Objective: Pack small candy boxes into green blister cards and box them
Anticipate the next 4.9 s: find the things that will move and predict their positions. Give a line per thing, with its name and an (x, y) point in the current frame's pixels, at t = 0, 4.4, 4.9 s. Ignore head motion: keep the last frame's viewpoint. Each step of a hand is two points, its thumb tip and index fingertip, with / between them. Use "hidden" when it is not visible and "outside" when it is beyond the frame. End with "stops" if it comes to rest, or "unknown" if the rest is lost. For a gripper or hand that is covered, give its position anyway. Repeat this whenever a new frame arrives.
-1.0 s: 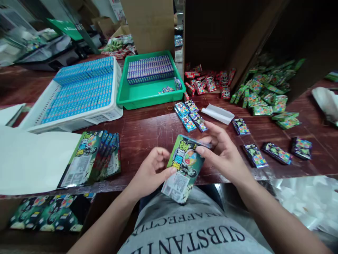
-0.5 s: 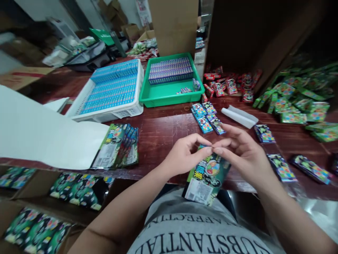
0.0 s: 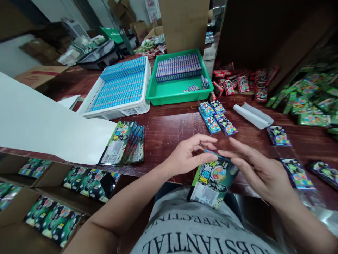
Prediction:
right hand: (231, 163)/(229, 141) outside outside

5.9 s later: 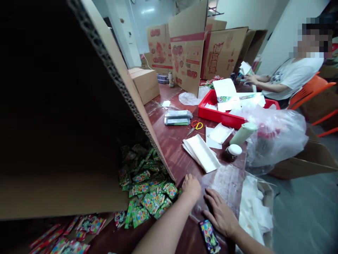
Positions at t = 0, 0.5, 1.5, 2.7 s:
stack of empty green blister cards: (178, 116) (178, 116) (177, 123) (191, 133)
left hand: (200, 180)/(196, 174) (180, 149)/(177, 146) (179, 148)/(177, 145) (193, 141)/(188, 140)
right hand: (205, 213)/(204, 198) (208, 189)/(206, 174) (174, 124)/(174, 119) (191, 133)/(192, 129)

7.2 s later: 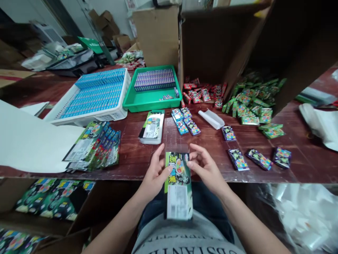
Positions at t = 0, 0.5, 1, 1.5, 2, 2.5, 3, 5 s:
green candy blister pack: (178, 185) (168, 177) (169, 168) (174, 168) (160, 170) (154, 157) (158, 158) hidden
small blue candy box: (182, 127) (182, 127) (182, 127) (182, 127) (180, 134) (182, 142) (182, 156) hidden
small purple candy box: (192, 126) (192, 126) (192, 126) (192, 126) (189, 133) (191, 142) (190, 155) hidden
left hand: (174, 166)/(165, 146) (160, 159)/(163, 157) (165, 149)/(166, 152) (170, 153)/(173, 152) (158, 153)/(164, 151) (138, 144)/(137, 150) (143, 146)/(142, 151) unknown
right hand: (189, 162)/(190, 145) (176, 157)/(174, 155) (175, 149)/(176, 151) (183, 150)/(180, 155) (178, 145)/(176, 131) (185, 150)/(181, 136) (184, 165)/(176, 148) (213, 128)/(200, 120)

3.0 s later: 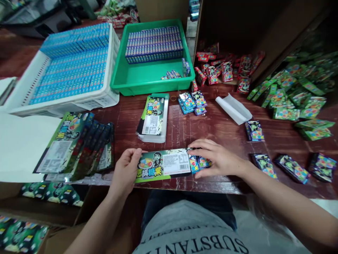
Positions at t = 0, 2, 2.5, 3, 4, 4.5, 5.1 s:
green candy blister pack: (163, 164) hidden (187, 160) (172, 169) (165, 170) (168, 171) (194, 178)
small green candy box: hidden (222, 141) (222, 138) (223, 133) (206, 165) (200, 167) hidden
small red candy box: (243, 85) (243, 85) (241, 79) (212, 132) (194, 165) hidden hidden
right hand: (198, 179)/(187, 154) (240, 128)/(222, 116) (234, 79)/(238, 85) (208, 135)/(218, 121) (209, 189)/(201, 147) (208, 186)/(196, 156) (211, 168)/(208, 148)

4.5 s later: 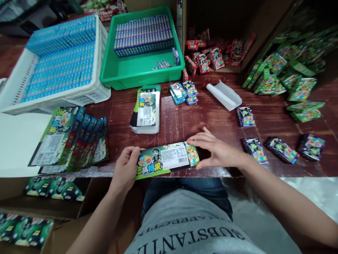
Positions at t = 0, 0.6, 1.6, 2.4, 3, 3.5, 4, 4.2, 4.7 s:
green candy blister pack: (161, 159) (185, 164) (192, 178) (198, 177) (200, 159) (204, 143) stops
white sticker backing sheet: (224, 95) (224, 95) (224, 95) (224, 95) (220, 94) (216, 106) (218, 106) (220, 111) (215, 112)
small clear sealing sticker: hidden hidden hidden hidden hidden hidden hidden (224, 81) (225, 95)
left hand: (140, 147)/(140, 151) (175, 163)/(168, 164) (179, 150)/(178, 152) (194, 149)/(192, 152) (193, 142)/(191, 145) (206, 91)/(208, 82) (213, 93)/(210, 83) (210, 95)/(206, 87) (204, 99)/(202, 91)
right hand: (198, 170)/(186, 142) (201, 152)/(197, 133) (203, 156)/(206, 150) (207, 150)/(207, 151) (230, 80)/(231, 84) (213, 96)/(214, 98) (220, 89)/(220, 92) (229, 79)/(226, 84) (224, 86)/(224, 70)

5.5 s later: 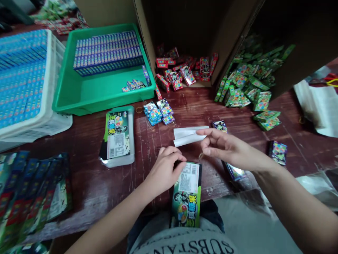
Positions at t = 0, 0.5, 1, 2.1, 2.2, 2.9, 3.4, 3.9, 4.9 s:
green candy blister pack: (187, 195) (187, 221) outside outside outside outside outside (74, 224) (69, 206)
stack of filled candy packs: (34, 192) (34, 192) (34, 192) (34, 192) (34, 192) (100, 205) (126, 239) (155, 210) (148, 188)
small clear sealing sticker: (201, 155) (190, 181) hidden hidden hidden hidden hidden hidden hidden
left hand: (185, 163)/(186, 163) (185, 184)/(188, 183) (135, 230)/(146, 192) outside outside outside outside/(77, 251) outside/(106, 249) outside/(105, 239)
right hand: (205, 150)/(196, 135) (195, 182)/(189, 155) (220, 201)/(220, 188) outside outside outside/(12, 216) outside (100, 229)/(101, 197) (104, 236)/(97, 182)

